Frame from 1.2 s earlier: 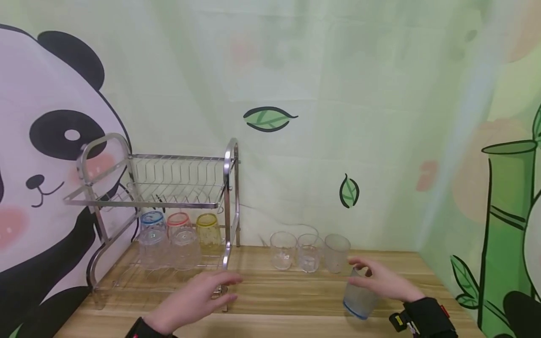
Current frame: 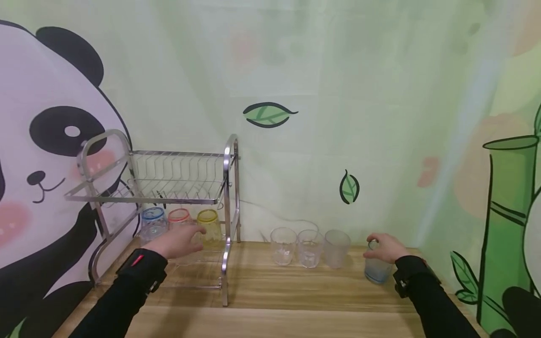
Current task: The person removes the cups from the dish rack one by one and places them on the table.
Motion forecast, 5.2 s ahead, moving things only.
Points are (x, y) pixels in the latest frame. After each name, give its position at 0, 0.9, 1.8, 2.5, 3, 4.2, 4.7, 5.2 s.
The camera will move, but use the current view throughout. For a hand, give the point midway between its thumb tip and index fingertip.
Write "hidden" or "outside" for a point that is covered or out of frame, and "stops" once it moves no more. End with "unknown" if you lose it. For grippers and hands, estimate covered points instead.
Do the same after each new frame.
frosted blue-gray glass: (379, 263) (364, 257) (360, 256) (363, 252) stops
clear glass tumbler: (187, 252) (189, 247) (188, 247) (189, 247) (188, 248) (191, 248) (224, 250) (251, 258)
left hand: (208, 237) (204, 234) (201, 233) (204, 234) (202, 234) (194, 235) (226, 238) (249, 247)
right hand: (355, 243) (343, 239) (336, 240) (341, 232) (337, 220) (292, 248) (279, 250) (275, 243)

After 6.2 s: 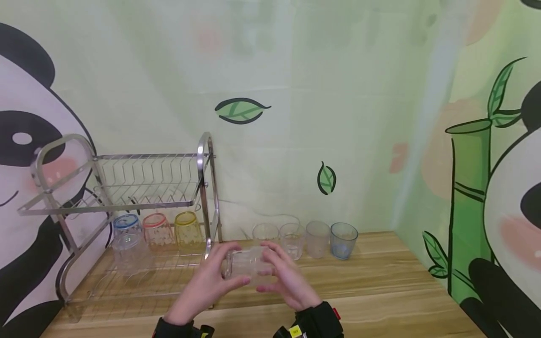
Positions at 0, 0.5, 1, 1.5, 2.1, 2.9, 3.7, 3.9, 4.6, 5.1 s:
clear glass tumbler: (249, 264) (260, 270) (290, 279) (350, 269) (375, 246) (373, 245) stops
left hand: (246, 255) (252, 263) (252, 268) (214, 264) (150, 253) (135, 235) (148, 234) (148, 234) (148, 235) (148, 241)
right hand: (259, 240) (263, 243) (284, 251) (333, 248) (353, 228) (351, 229) (347, 229) (347, 230) (340, 211) (317, 204)

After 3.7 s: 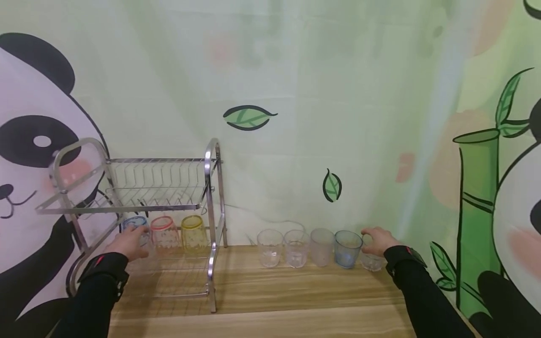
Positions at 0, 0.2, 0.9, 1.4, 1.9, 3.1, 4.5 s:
clear faceted glass tumbler: (140, 252) (140, 251) (140, 253) (141, 254) (156, 259) (250, 259) (264, 271)
left hand: (155, 236) (155, 236) (154, 237) (154, 243) (164, 243) (240, 249) (257, 265)
right hand: (352, 236) (352, 237) (345, 218) (321, 210) (302, 229) (277, 238) (266, 242)

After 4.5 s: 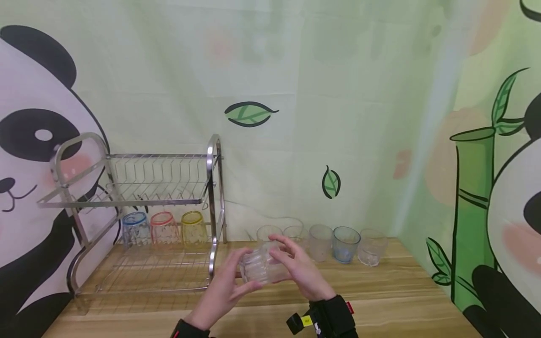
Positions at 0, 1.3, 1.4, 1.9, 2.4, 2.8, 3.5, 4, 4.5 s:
left hand: (257, 260) (229, 264) (226, 263) (213, 259) (203, 257) (200, 239) (200, 211) (206, 216) (206, 222)
right hand: (267, 237) (254, 250) (254, 249) (254, 247) (251, 247) (259, 237) (293, 223) (287, 239) (277, 247)

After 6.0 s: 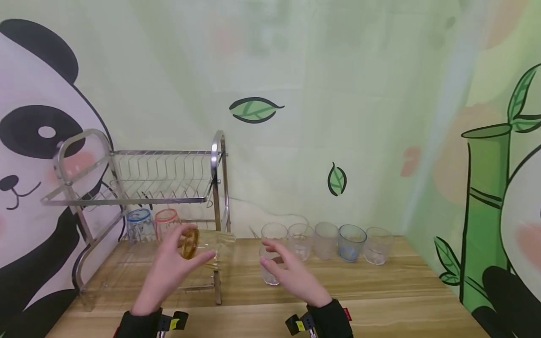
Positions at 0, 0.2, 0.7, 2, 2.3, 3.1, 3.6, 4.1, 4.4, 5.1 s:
yellow glass: (207, 246) (217, 247) (251, 255) (262, 271) (281, 279) (309, 269) (304, 264) stops
left hand: (209, 232) (216, 236) (241, 249) (258, 265) (256, 274) (215, 251) (195, 229) (184, 209) (184, 212) (182, 215)
right hand: (259, 242) (256, 242) (265, 232) (264, 245) (272, 253) (290, 254) (289, 249) (288, 247) stops

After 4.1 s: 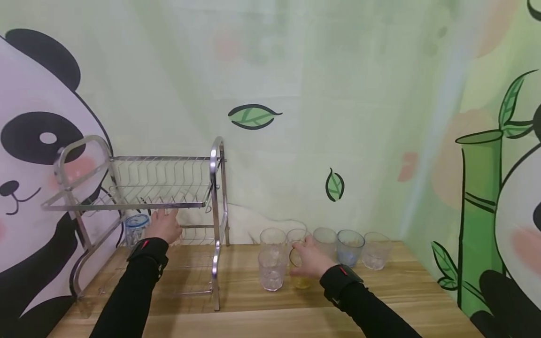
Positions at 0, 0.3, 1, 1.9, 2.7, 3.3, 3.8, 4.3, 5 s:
pink glass: (170, 230) (171, 229) (169, 230) (166, 239) (223, 250) (250, 268) (253, 270) (258, 271) (294, 278)
left hand: (183, 214) (182, 217) (181, 220) (172, 228) (216, 241) (246, 258) (249, 264) (253, 266) (224, 267)
right hand: (286, 251) (285, 251) (285, 249) (290, 223) (266, 231) (262, 237) (261, 239) (263, 242) (284, 249)

